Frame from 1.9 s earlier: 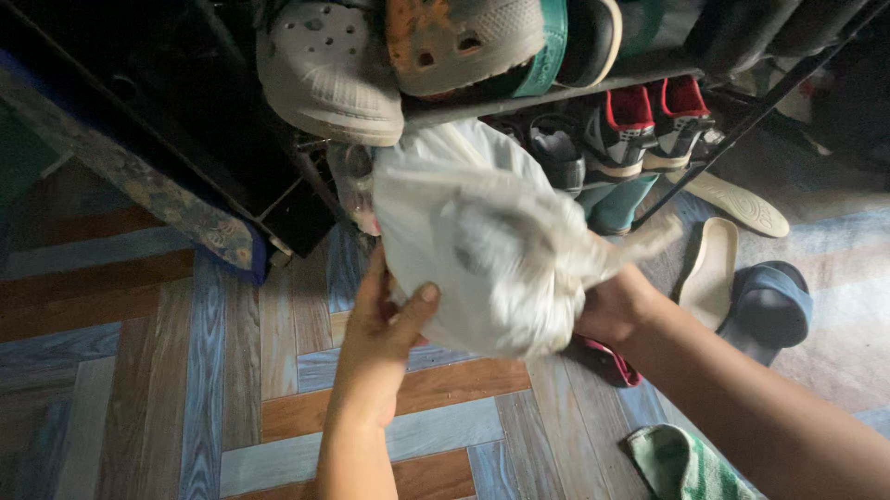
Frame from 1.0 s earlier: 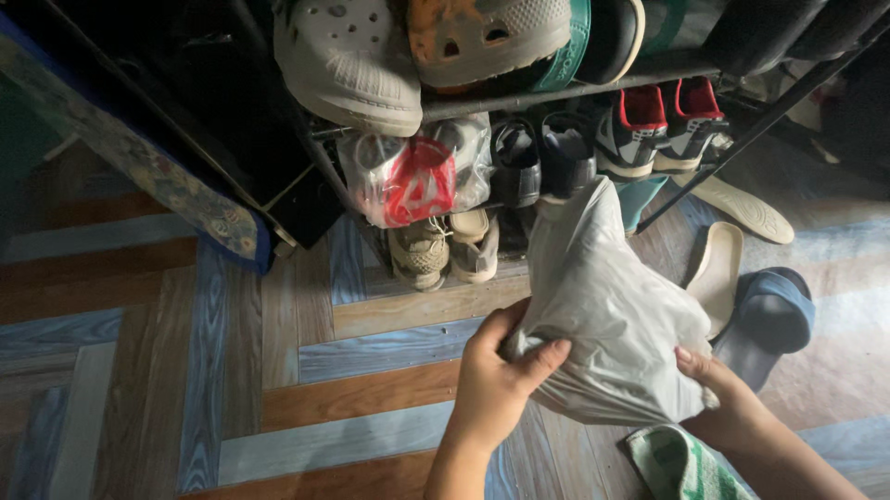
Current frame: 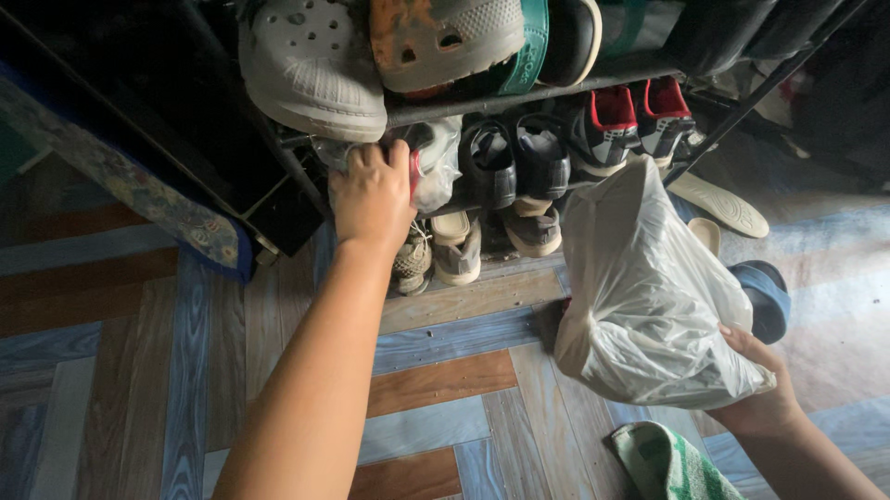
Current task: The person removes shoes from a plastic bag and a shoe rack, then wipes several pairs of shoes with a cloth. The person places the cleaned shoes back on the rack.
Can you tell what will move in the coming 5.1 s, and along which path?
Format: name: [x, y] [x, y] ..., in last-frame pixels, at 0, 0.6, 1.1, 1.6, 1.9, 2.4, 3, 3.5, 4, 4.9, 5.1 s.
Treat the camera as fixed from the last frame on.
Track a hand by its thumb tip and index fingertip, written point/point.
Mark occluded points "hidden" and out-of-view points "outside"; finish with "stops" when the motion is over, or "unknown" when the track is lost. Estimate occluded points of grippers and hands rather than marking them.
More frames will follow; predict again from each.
white plastic bag bundle: [654, 299] [674, 292] [474, 252] [416, 172] [410, 183] [377, 191] [391, 172] stops
clear red-printed bag of sneakers: [406, 161] [417, 360] [398, 411] [385, 445] [385, 428] [388, 396] [399, 369] [511, 315] [537, 311] [548, 314] [524, 309]
left hand: [406, 196]/[397, 154] [403, 418]/[406, 378] unknown
right hand: [731, 332]/[688, 323] [754, 332]/[706, 315] [552, 241]/[538, 236] [474, 112]/[462, 112] [469, 108]/[462, 105] [405, 240]/[380, 165] [475, 317]/[481, 251] [568, 364]/[514, 367] [606, 361]/[557, 353] [622, 337]/[575, 331] [595, 356]/[567, 328]

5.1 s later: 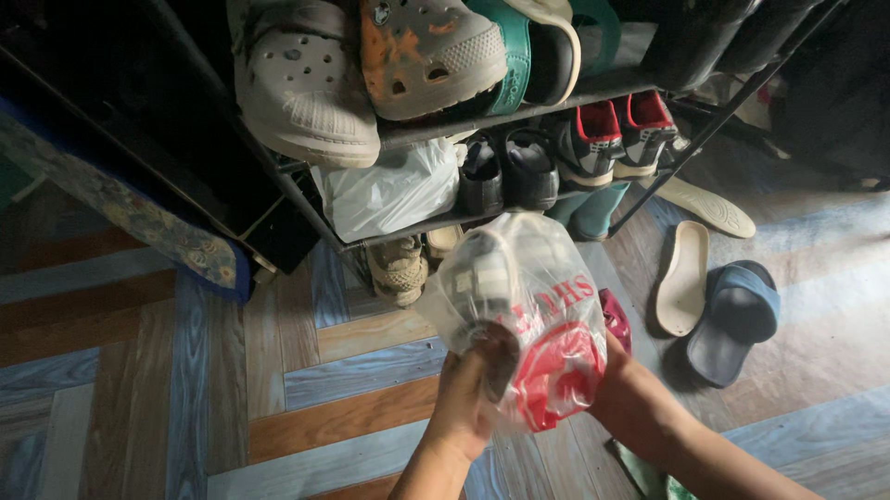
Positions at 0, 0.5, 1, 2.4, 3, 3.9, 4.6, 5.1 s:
clear red-printed bag of sneakers: [521, 319] [539, 339] [536, 336] [439, 369] [473, 322] [536, 184] [517, 173] [500, 173]
pair of black shoes: [508, 171] [508, 171] [508, 171] [499, 162] [598, 330] [556, 349] stops
left hand: [492, 342]/[501, 335] [524, 379]/[501, 344] [515, 372]/[499, 341] [411, 400]/[424, 375] [436, 354]/[450, 332] [531, 170]/[486, 168] [531, 172]/[465, 136] [482, 241]/[473, 243]
right hand: [591, 361]/[564, 334] [581, 383]/[574, 341] [610, 366]/[565, 345] [478, 222]/[485, 171] [596, 378]/[599, 351] [589, 209]/[588, 166] [552, 191]/[553, 162] [499, 229]/[507, 158]

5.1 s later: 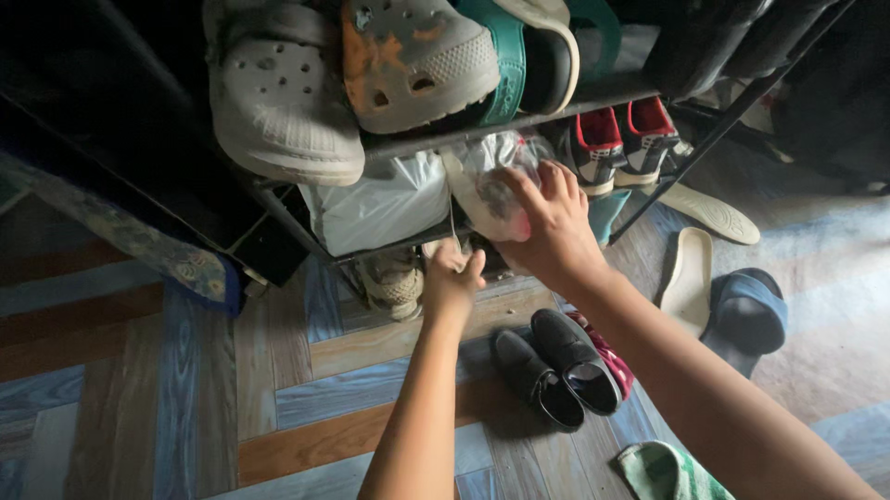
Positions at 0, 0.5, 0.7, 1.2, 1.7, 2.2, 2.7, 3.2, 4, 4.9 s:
clear red-printed bag of sneakers: [498, 183] [517, 169] [509, 169] [510, 163] [515, 168] [512, 199] stops
pair of black shoes: [556, 368] [556, 368] [556, 368] [556, 368] [556, 368] [556, 368] [552, 359] [560, 364] [568, 195] [536, 147]
left hand: [478, 250]/[469, 252] [473, 155]/[483, 150] [469, 148]/[489, 148] [491, 200]/[536, 142] [486, 218]/[507, 191] [491, 244]/[501, 202] [502, 250]/[534, 209] [502, 327]/[510, 286] [482, 358]/[482, 327] [505, 177]/[506, 124]
right hand: [496, 240]/[505, 167] [534, 188]/[544, 148] [524, 201]/[521, 160] [506, 230]/[532, 156] [558, 202]/[553, 169] [575, 310]/[578, 296] [573, 431]/[568, 397] [571, 433]/[572, 409] [608, 274]/[626, 236] [564, 161]/[563, 125]

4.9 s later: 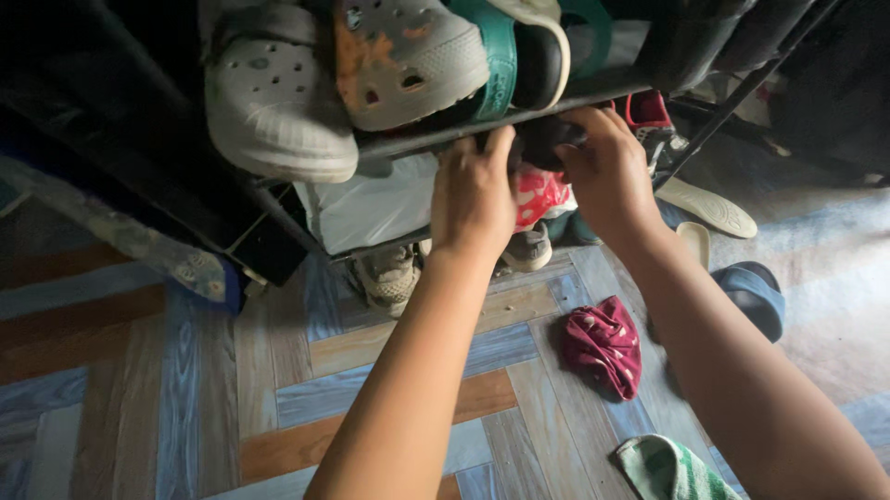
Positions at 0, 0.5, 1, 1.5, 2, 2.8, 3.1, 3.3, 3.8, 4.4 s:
pair of black shoes: [535, 143] [511, 148] stops
maroon patterned cloth: [602, 344] [602, 344] [593, 321] [599, 341] stops
woven olive-beige flat shoes: [388, 279] [388, 279] [388, 271] [384, 267] [388, 266] [355, 417] [341, 416] [354, 375] stops
beige ruffle-strap sandal: [438, 247] [438, 247] [438, 247] [438, 247] [437, 245] [426, 404] [414, 405] [414, 405] [417, 375] [466, 393]
gray sneaker: [449, 278] [449, 278] [449, 278] [449, 278] [447, 277] [458, 445] [450, 454] [450, 454] [455, 417] hidden
beige sandal stacked on a gray sneaker: [527, 250] [527, 250] [527, 250] [527, 250] [527, 250] [527, 250] [527, 250] [523, 245] [521, 250] [507, 384]
left hand: [504, 173]/[506, 120] [476, 256]/[473, 211] [399, 279]/[352, 297] [409, 266]/[359, 283] [407, 268]/[362, 278] [377, 453]/[347, 426] [361, 467]/[326, 426] [411, 484]/[391, 403] [523, 428]/[519, 386] [520, 343]/[484, 304]
right hand: [564, 157]/[562, 120] [602, 222]/[604, 191] [560, 357]/[557, 309] [462, 265]/[487, 254] [451, 262]/[459, 244] [460, 496]/[473, 429] [501, 347]/[489, 338] [518, 265]/[540, 226] [519, 241]/[528, 220] [549, 466]/[524, 427]

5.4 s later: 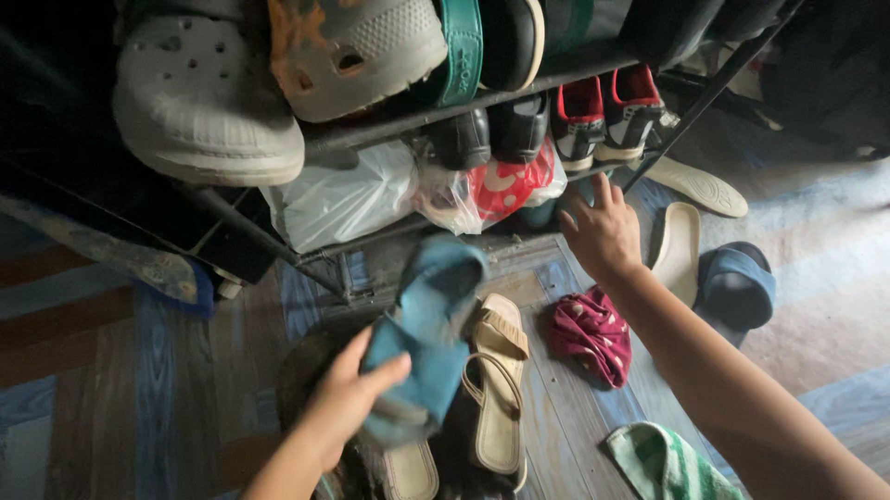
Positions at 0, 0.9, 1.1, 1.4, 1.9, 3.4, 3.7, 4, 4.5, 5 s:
maroon patterned cloth: [590, 335] [590, 335] [590, 335] [590, 335] [590, 335] [529, 253] [376, 287] [552, 237] [413, 251] [535, 238]
gray sneaker: hidden [456, 352] [456, 352] [456, 352] [457, 318] [485, 328] stops
teal-blue slide sandals: [424, 340] [640, 470] [634, 456] [621, 452] stops
pair of teal rain boots: [563, 208] [588, 238] [640, 268] [727, 239] [679, 216] stops
left hand: [409, 359]/[405, 336] outside/[573, 447] outside/[572, 439] [596, 453]/[595, 412] [496, 351]/[498, 334] [349, 295]/[306, 279] [328, 263]/[316, 264] [329, 267]/[319, 268] [323, 264]/[313, 261] [317, 268]/[310, 256]
right hand: [563, 222]/[570, 193] [634, 251]/[634, 242] [698, 262]/[702, 246] [781, 228]/[791, 223] [647, 320]/[638, 287] [521, 245]/[526, 239] [402, 305]/[394, 276] [522, 246]/[526, 246] [434, 275]/[420, 258] [486, 242]/[484, 233]

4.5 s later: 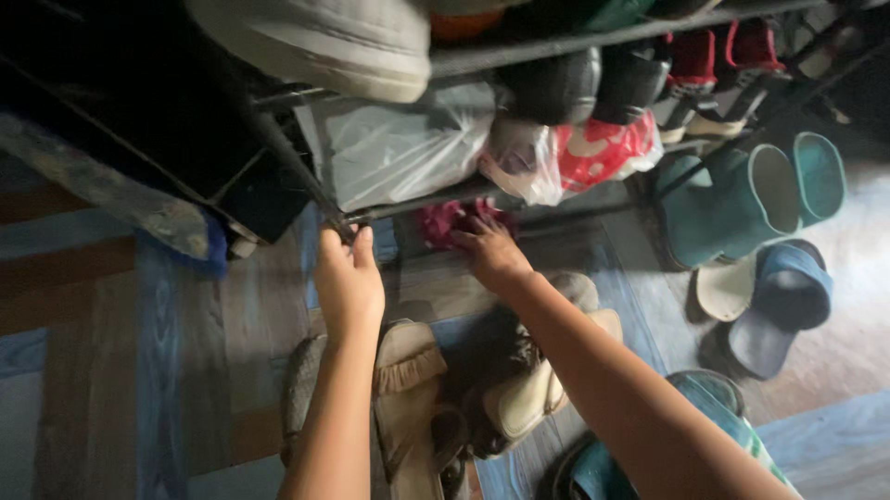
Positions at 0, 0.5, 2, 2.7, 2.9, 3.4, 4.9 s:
maroon patterned cloth: [459, 222] [593, 219] hidden [407, 245] [430, 245] [501, 229] [510, 253]
right hand: [470, 251]/[456, 230] [527, 219]/[524, 209] [502, 207]/[503, 202] [418, 252]/[419, 258] [451, 250]/[438, 247] [514, 229]/[514, 222] [540, 273]/[524, 263]

